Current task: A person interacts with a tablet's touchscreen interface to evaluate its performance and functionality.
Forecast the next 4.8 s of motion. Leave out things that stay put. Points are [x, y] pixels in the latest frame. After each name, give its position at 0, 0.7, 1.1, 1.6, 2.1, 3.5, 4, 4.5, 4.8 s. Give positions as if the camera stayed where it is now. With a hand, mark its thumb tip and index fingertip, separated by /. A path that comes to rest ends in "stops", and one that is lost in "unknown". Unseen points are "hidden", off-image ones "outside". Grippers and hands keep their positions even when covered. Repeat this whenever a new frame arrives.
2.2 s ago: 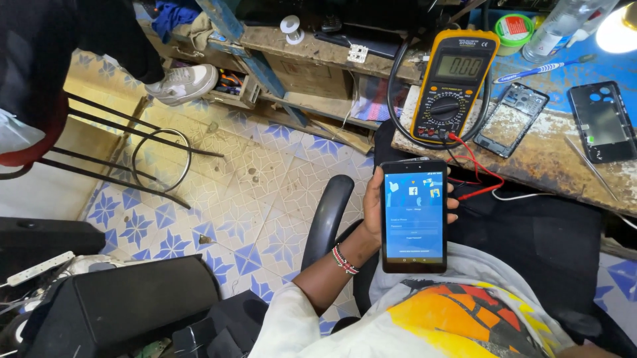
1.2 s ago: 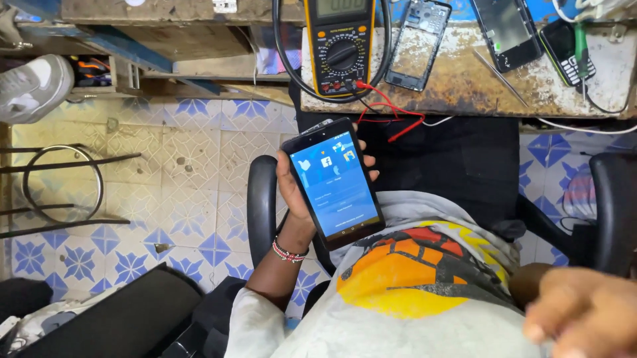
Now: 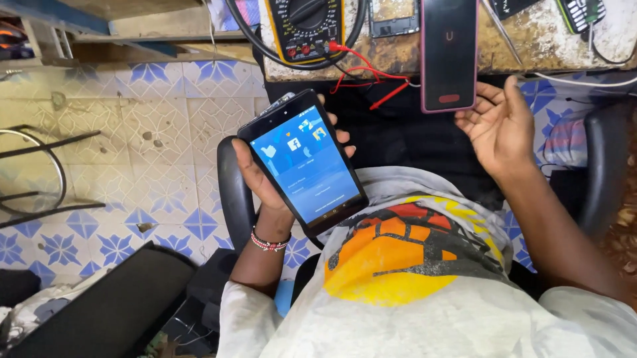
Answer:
black tablet: [304, 164] [303, 156] [301, 152] [300, 154] [300, 154] [310, 152] [309, 155] stops
left hand: [236, 143]/[320, 99] [227, 146]/[320, 101] [225, 142]/[313, 96] [228, 141]/[321, 96] [229, 141]/[316, 93] [242, 136]/[328, 97] [250, 136]/[302, 113] [256, 134]/[293, 120] [257, 134]/[296, 130]
right hand: [512, 80]/[472, 89] [348, 211]/[341, 173] [338, 197]/[335, 174] [357, 184]/[366, 140] [352, 209]/[342, 201] [329, 224]/[309, 192] [328, 215]/[312, 185] [321, 189]/[334, 130] [318, 187]/[340, 113]

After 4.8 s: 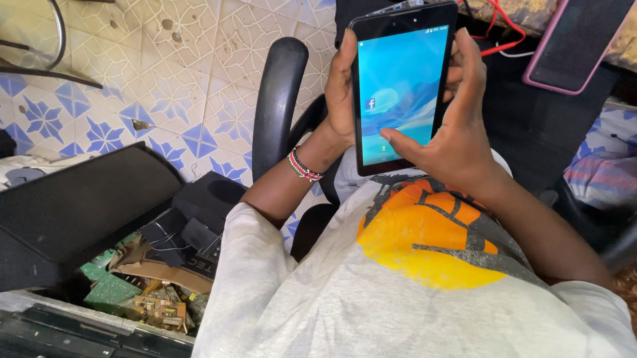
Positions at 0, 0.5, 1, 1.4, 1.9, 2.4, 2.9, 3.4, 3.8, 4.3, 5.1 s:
black tablet: [401, 88] [400, 88] [403, 89] [404, 89] [405, 91] [408, 95] stops
left hand: [347, 36]/[397, 48] [347, 38]/[403, 42] [353, 38]/[408, 41] [358, 43]/[382, 60] [357, 43]/[402, 41] [361, 48]/[407, 47] [360, 46]/[395, 27] [364, 45]/[409, 49] [365, 44]/[418, 46] [368, 59]/[378, 79] [369, 59]/[382, 62]
right hand: [385, 128]/[465, 41] [389, 122]/[463, 41] [385, 110]/[467, 20] [376, 102]/[464, 19] [385, 94]/[468, 12] [387, 98]/[475, 10] [378, 101]/[470, 10] [386, 94]/[473, 9] [398, 87]/[474, 10] [389, 91]/[473, 7] [387, 89]/[471, 5]

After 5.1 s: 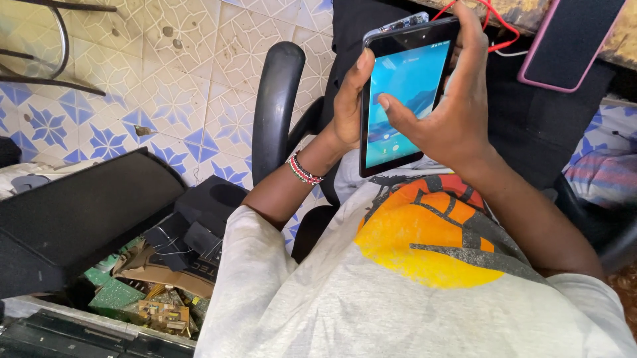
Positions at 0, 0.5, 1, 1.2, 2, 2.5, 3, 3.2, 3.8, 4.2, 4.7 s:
black tablet: [407, 97] [406, 99] [407, 98] [408, 97] [405, 99] [405, 99] [382, 85] stops
left hand: [365, 62]/[378, 64] [365, 52]/[405, 51] [378, 85]/[377, 64] [372, 86]/[372, 68] [377, 94]/[366, 64] [366, 54]/[393, 64] [324, 30]/[423, 22] [319, 27]/[420, 14] [329, 35]/[426, 26] [326, 36]/[420, 21] [327, 37]/[419, 22]
right hand: [382, 91]/[461, 7] [396, 85]/[457, 13] [386, 93]/[458, 12] [383, 93]/[461, 10] [385, 89]/[456, 8] [395, 86]/[461, 10] [396, 153]/[402, 84] [395, 154]/[396, 86] [424, 106]/[443, 136] [393, 139]/[394, 103] [400, 130]/[395, 109]

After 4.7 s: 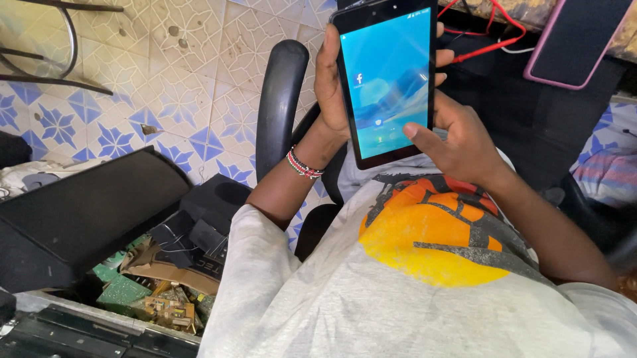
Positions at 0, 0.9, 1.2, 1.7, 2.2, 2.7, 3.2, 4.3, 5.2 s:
black tablet: [387, 83] [397, 88] [397, 89] [389, 85] [382, 79] [383, 80] [384, 81] [393, 88] [398, 92]
left hand: [330, 34]/[424, 18] [343, 39]/[411, 37] [344, 41]/[402, 32] [329, 36]/[397, 39] [321, 28]/[423, 19] [320, 31]/[423, 22] [325, 37]/[416, 19] [340, 38]/[390, 26] [345, 39]/[408, 40]
right hand: [404, 128]/[399, 107] [398, 131]/[416, 62] [405, 134]/[427, 58] [422, 126]/[457, 49] [396, 147]/[410, 81] [394, 148]/[411, 81] [401, 142]/[410, 81] [401, 132]/[480, 40] [383, 145]/[399, 72]

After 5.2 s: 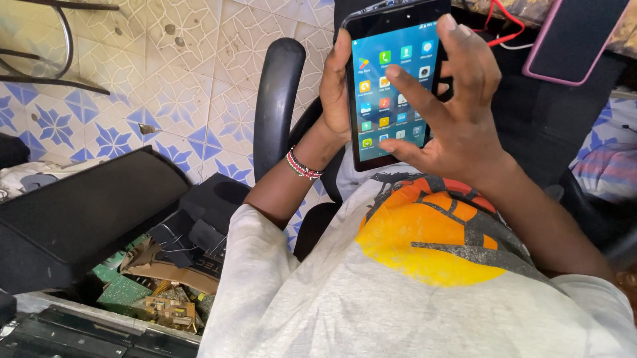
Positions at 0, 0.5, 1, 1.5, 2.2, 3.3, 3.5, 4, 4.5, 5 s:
black tablet: [395, 88] [393, 86] [396, 89] [391, 85] [384, 80] [387, 86] [388, 87] [397, 90] [392, 86] [387, 82]
left hand: [341, 35]/[405, 36] [339, 35]/[400, 35] [343, 34]/[409, 38] [334, 33]/[396, 37] [322, 30]/[423, 28] [330, 35]/[378, 27] [333, 34]/[384, 31] [344, 31]/[413, 35] [339, 31]/[407, 30] [328, 23]/[409, 15]
right hand: [380, 143]/[396, 68] [396, 138]/[456, 38] [381, 147]/[398, 64] [396, 138]/[459, 38] [395, 145]/[417, 75] [392, 133]/[467, 43] [397, 128]/[475, 36] [366, 150]/[370, 72] [422, 116]/[477, 15] [401, 130]/[391, 90]

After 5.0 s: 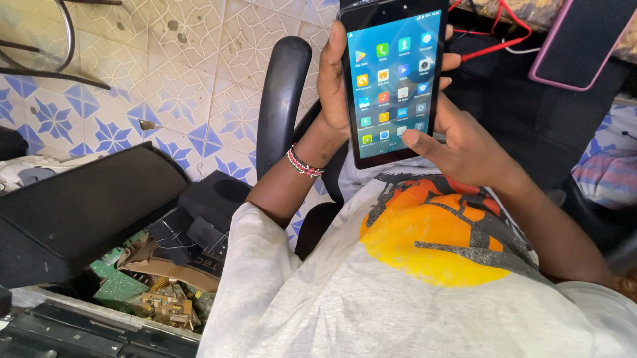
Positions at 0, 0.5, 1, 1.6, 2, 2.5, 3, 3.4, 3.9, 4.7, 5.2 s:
black tablet: [393, 84] [391, 84] [392, 84] [407, 94] [394, 88] [387, 81] [387, 80] [386, 80] [388, 82] stops
left hand: [336, 23]/[417, 17] [334, 26]/[435, 23] [335, 29]/[434, 24] [359, 37]/[434, 46] [340, 31]/[415, 36] [326, 27]/[438, 23] [326, 21]/[399, 12] [331, 36]/[417, 3] [329, 31]/[375, 27] [330, 34]/[382, 32] [331, 33]/[380, 37]
right hand: [407, 132]/[396, 91] [399, 140]/[397, 91] [405, 131]/[413, 98] [367, 166]/[392, 122] [430, 119]/[476, 69] [395, 150]/[421, 79] [393, 151]/[420, 77] [400, 144]/[418, 75] [404, 126]/[423, 83] [411, 122]/[428, 76] [405, 128]/[429, 78]

